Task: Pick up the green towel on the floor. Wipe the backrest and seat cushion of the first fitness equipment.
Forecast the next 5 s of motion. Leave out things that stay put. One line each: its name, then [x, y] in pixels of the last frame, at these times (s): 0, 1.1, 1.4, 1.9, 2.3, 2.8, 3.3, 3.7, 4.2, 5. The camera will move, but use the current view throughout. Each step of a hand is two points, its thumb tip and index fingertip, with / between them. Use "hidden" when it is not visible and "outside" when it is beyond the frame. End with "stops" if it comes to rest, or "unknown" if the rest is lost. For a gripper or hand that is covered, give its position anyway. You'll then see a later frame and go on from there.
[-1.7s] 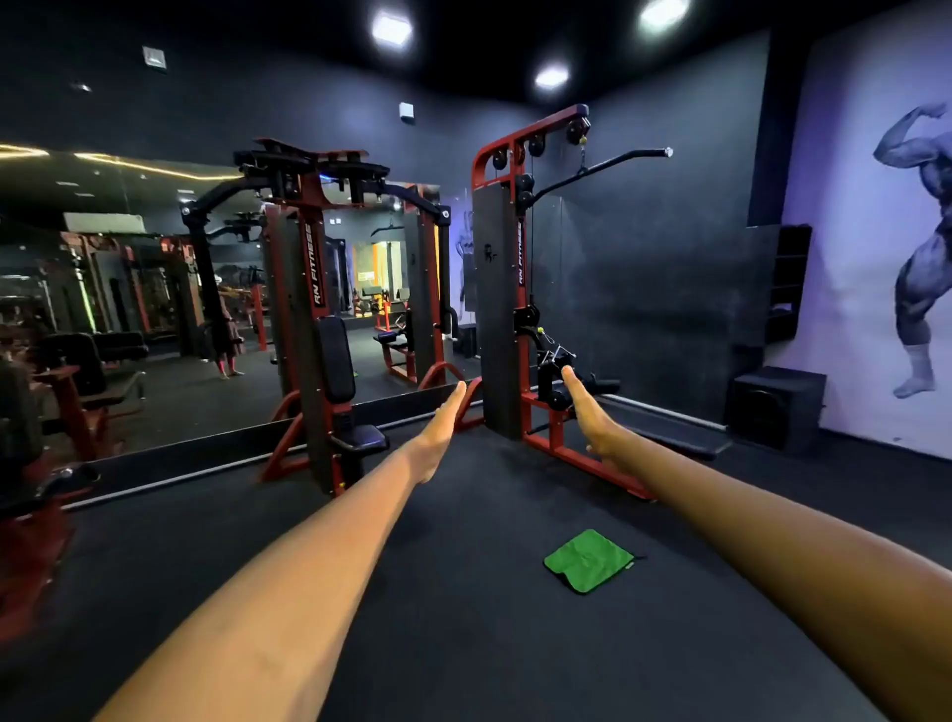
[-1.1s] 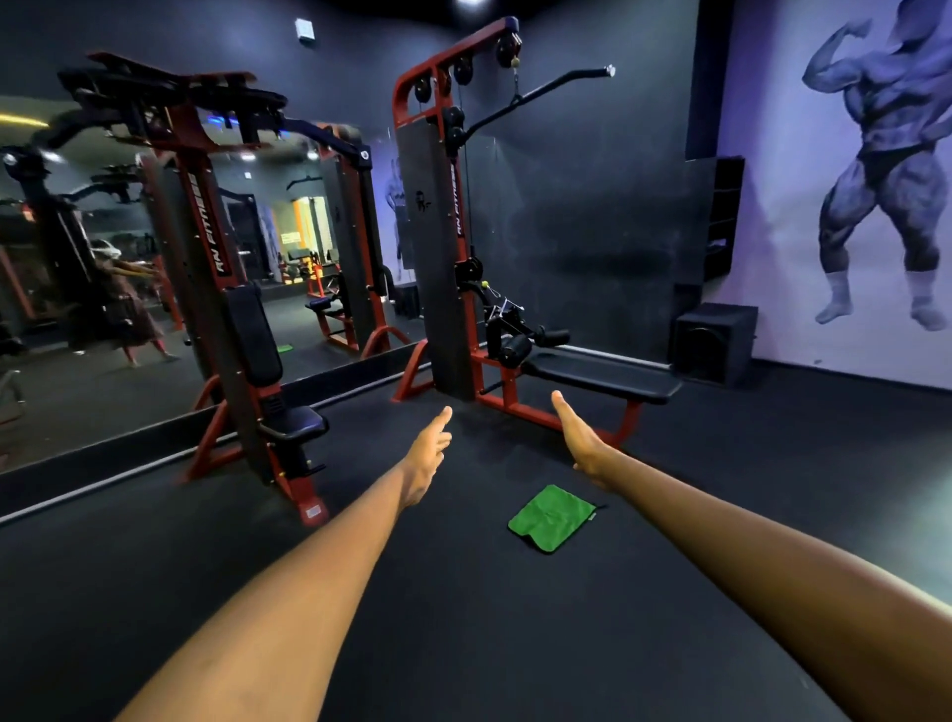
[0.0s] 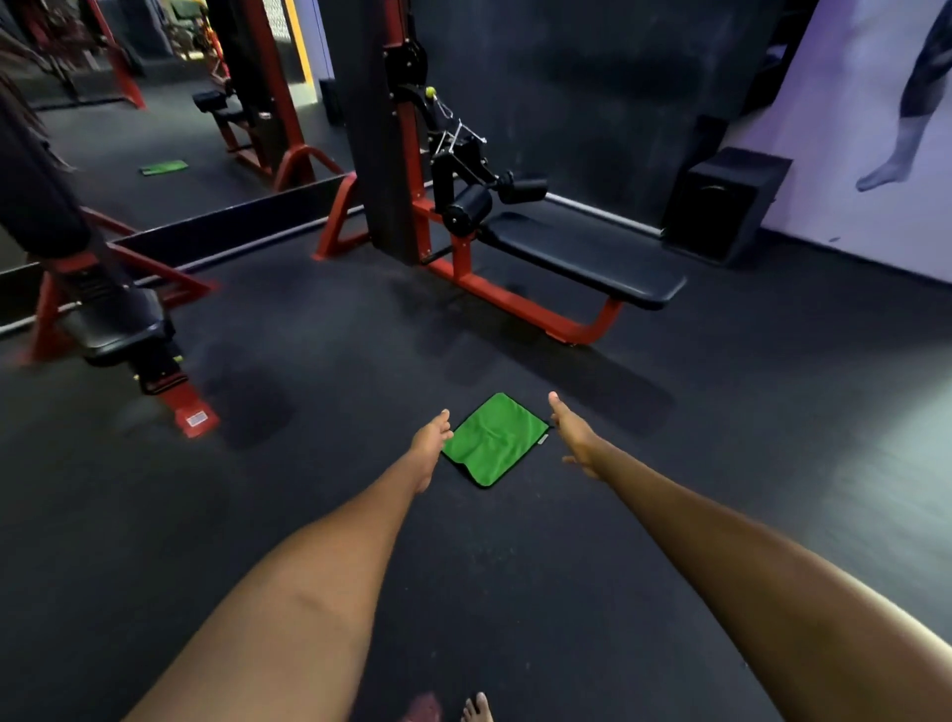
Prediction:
green towel: [494, 439] [494, 439] [494, 439] [494, 439] [496, 424] [469, 378] [475, 268] [451, 235] [459, 241] [471, 233]
left hand: [447, 411]/[449, 424] [456, 385]/[460, 396] [459, 433]/[457, 438] [453, 470]/[460, 468] [456, 437]/[464, 431] [465, 339]/[473, 338] [454, 226]/[457, 222] [439, 166]/[442, 162] [444, 172]/[451, 168] [441, 166]/[447, 160]
right hand: [548, 392]/[552, 413] [481, 383]/[487, 401] [476, 437]/[478, 445] [461, 471]/[464, 467] [473, 439]/[478, 435] [480, 336]/[482, 334] [474, 213]/[473, 218] [477, 157]/[481, 157] [470, 173]/[471, 172] [487, 157]/[485, 153]

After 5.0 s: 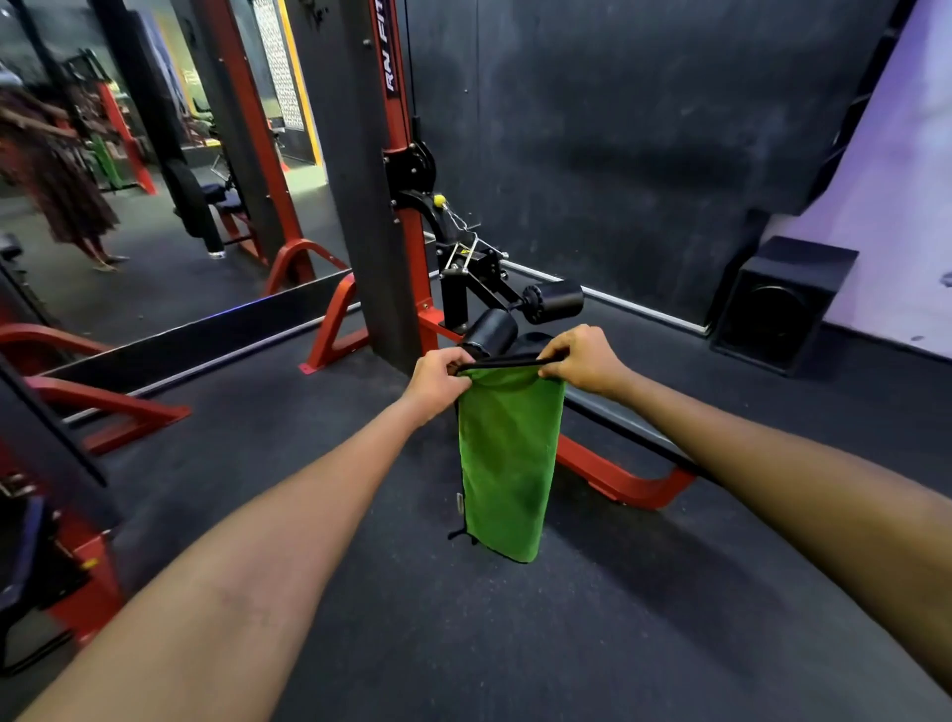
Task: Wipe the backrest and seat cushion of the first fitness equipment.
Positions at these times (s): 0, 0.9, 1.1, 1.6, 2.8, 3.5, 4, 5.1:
green towel: [509, 454] [515, 420] [515, 424] [534, 435] [493, 514] [506, 496] [522, 536] [737, 462]
left hand: [462, 383]/[473, 372] [480, 436]/[463, 416] [480, 434]/[470, 418] [483, 490]/[475, 461] [458, 452]/[469, 451] [514, 533]/[491, 497] [503, 500]/[517, 485] [712, 434]/[703, 446]
right hand: [546, 372]/[541, 363] [534, 323]/[535, 312] [549, 321]/[553, 309] [589, 323]/[595, 313] [471, 477]/[484, 449] [542, 466]/[545, 458] [518, 519]/[520, 439] [834, 416]/[840, 428]

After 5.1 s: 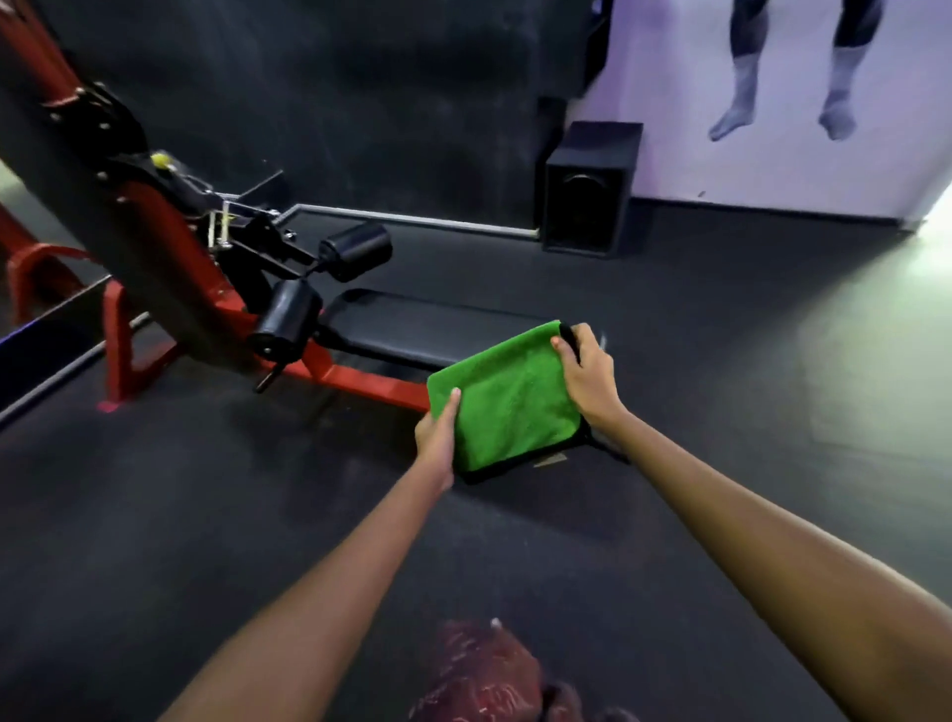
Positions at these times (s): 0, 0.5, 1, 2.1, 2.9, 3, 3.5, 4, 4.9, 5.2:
green towel: [509, 399] [671, 278] [719, 195] [553, 154] [430, 193] [423, 194] [368, 221] [328, 256] [281, 296] [284, 298]
left hand: [459, 390]/[463, 400] [616, 262]/[612, 276] [675, 184]/[674, 194] [532, 144]/[531, 153] [417, 175]/[407, 189] [410, 173]/[401, 190] [358, 230]/[358, 233] [318, 265]/[317, 289] [292, 325]/[266, 329] [249, 334]/[245, 343]
right hand: [556, 339]/[563, 349] [723, 231]/[725, 239] [757, 160]/[759, 170] [559, 136]/[558, 139] [428, 187]/[393, 182] [417, 192]/[397, 193] [344, 212]/[344, 219] [320, 245]/[301, 250] [267, 310]/[246, 309] [274, 306]/[260, 314]

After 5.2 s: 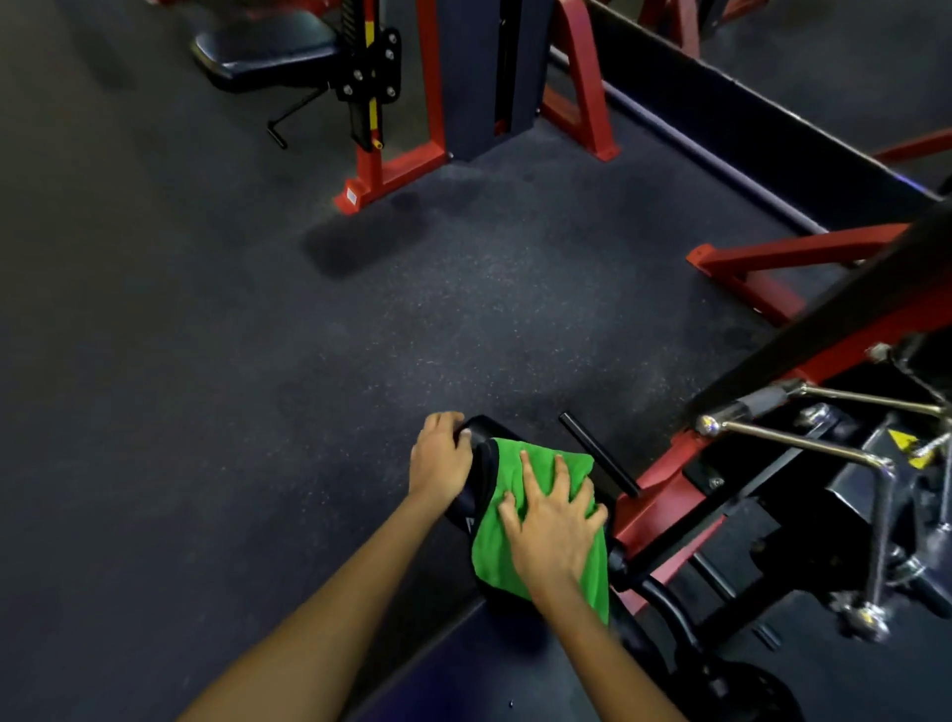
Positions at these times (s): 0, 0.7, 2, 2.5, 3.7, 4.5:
green towel: [541, 524] [545, 506] [557, 505] [566, 498] [597, 525] [542, 481]
left hand: [463, 430]/[461, 417] [467, 404]/[467, 423] [459, 408]/[444, 394] [468, 410]/[455, 385] [442, 453]/[442, 441] [435, 461]/[451, 444]
right hand: [502, 496]/[522, 460] [498, 442]/[529, 422] [508, 473]/[527, 433] [523, 456]/[548, 428] [550, 506]/[533, 476] [461, 484]/[473, 410]

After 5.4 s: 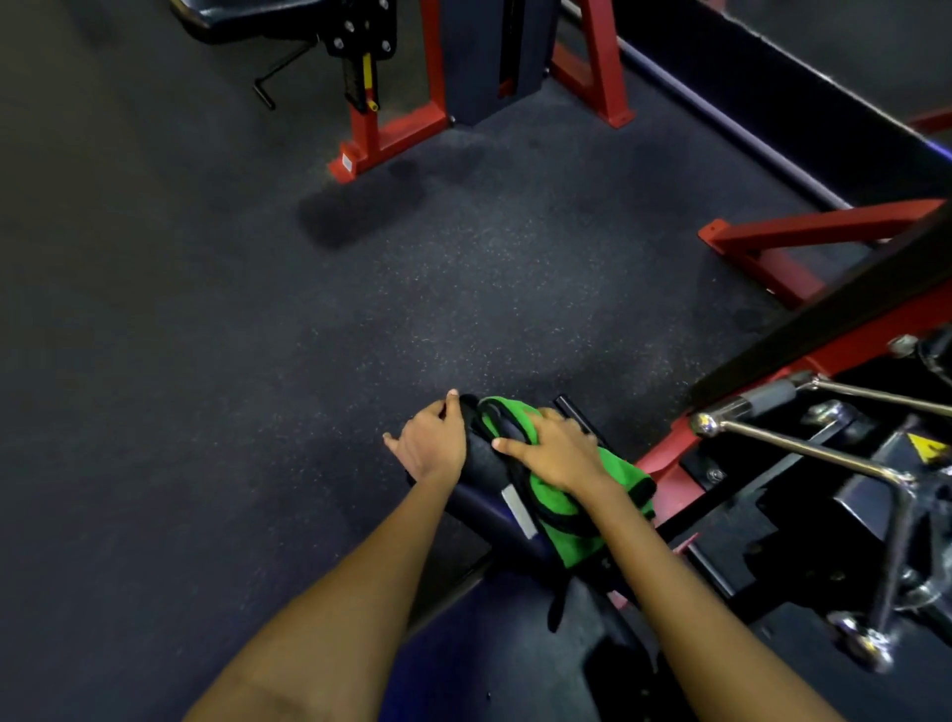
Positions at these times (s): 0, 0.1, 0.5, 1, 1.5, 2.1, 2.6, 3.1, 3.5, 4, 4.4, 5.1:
green towel: [562, 484] [557, 484] [553, 481] [551, 482] [567, 472] [541, 470] [558, 487] [547, 488] [553, 489] [533, 491] [517, 473] [532, 505]
left hand: [447, 391]/[450, 409] [440, 397]/[444, 411] [419, 417]/[434, 407] [427, 408]/[417, 391] [421, 416]/[418, 395] [428, 416]/[417, 406] [405, 453]/[397, 448] [417, 417]/[395, 457] [430, 423]/[389, 467] [432, 432]/[405, 414] [427, 444]/[413, 431] [394, 424]/[413, 413]
right hand: [493, 440]/[513, 406] [481, 462]/[490, 411] [482, 443]/[490, 400] [461, 464]/[488, 398] [507, 426]/[525, 422] [479, 417]/[505, 409] [498, 442]/[520, 422] [486, 453]/[504, 421] [500, 437]/[519, 430] [479, 463]/[496, 425] [461, 428]/[487, 409] [480, 534]/[482, 470]

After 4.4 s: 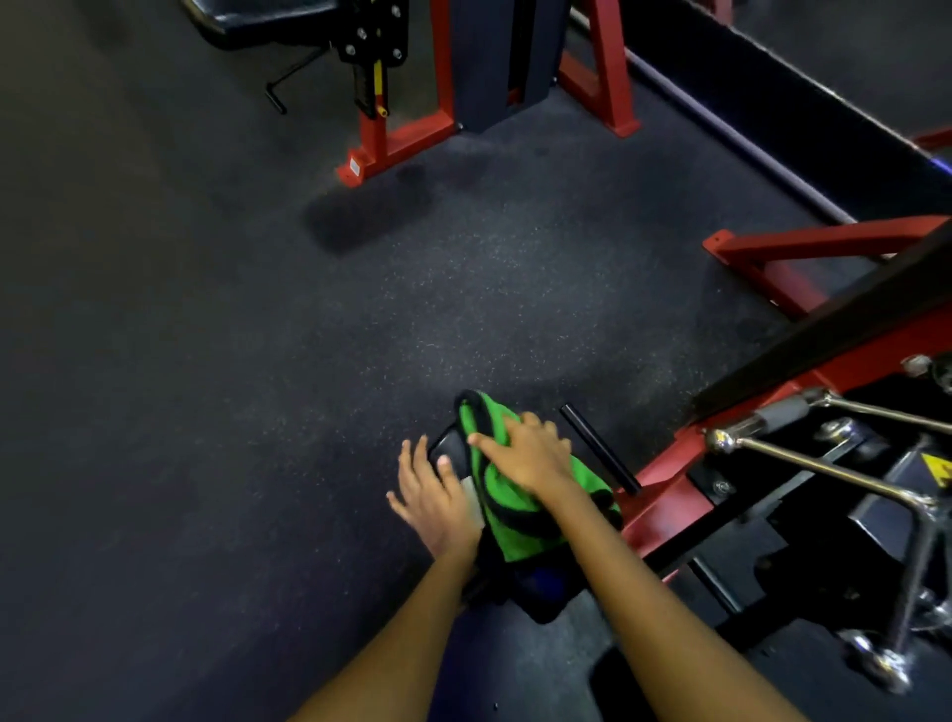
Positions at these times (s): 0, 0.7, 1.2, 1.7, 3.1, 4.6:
green towel: [528, 484] [544, 517] [537, 500] [502, 467] outside outside
left hand: [440, 455]/[424, 440] [407, 433]/[425, 422] [465, 437]/[458, 414] [449, 483]/[435, 440] outside outside/[771, 705]
right hand: [473, 438]/[498, 419] [493, 545]/[493, 481] [494, 482]/[511, 434] [442, 445]/[462, 400] outside outside

